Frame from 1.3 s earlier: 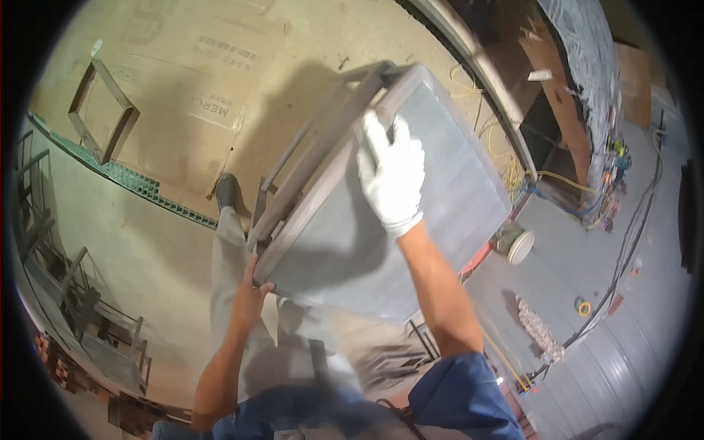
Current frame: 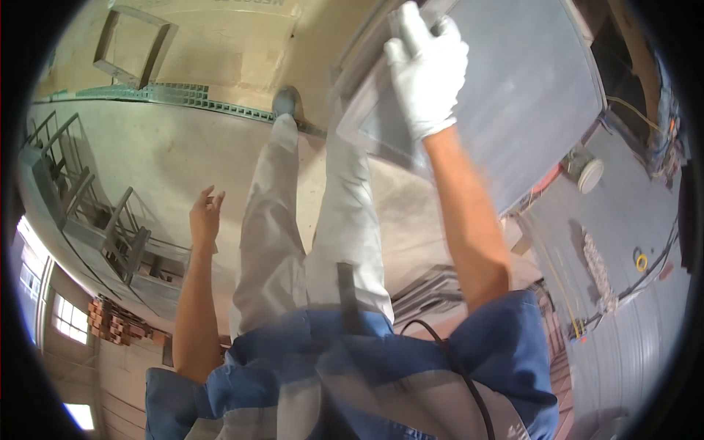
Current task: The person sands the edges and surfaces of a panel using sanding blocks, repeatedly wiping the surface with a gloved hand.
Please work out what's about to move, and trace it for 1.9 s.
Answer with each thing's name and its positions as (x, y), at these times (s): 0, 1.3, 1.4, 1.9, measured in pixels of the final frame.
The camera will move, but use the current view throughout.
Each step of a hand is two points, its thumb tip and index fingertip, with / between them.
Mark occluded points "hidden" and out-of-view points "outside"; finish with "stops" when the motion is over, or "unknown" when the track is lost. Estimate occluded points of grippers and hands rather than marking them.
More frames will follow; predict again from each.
large gray panel with metal frame: (484, 99) (457, 111) (464, 109) (503, 130)
left hand: (220, 193)/(212, 186) (221, 184)/(215, 170) (251, 177)/(247, 162) (445, 146)/(485, 143)
right hand: (394, 54)/(399, 25) (425, 4)/outside (416, 23)/outside (473, 222)/(494, 214)

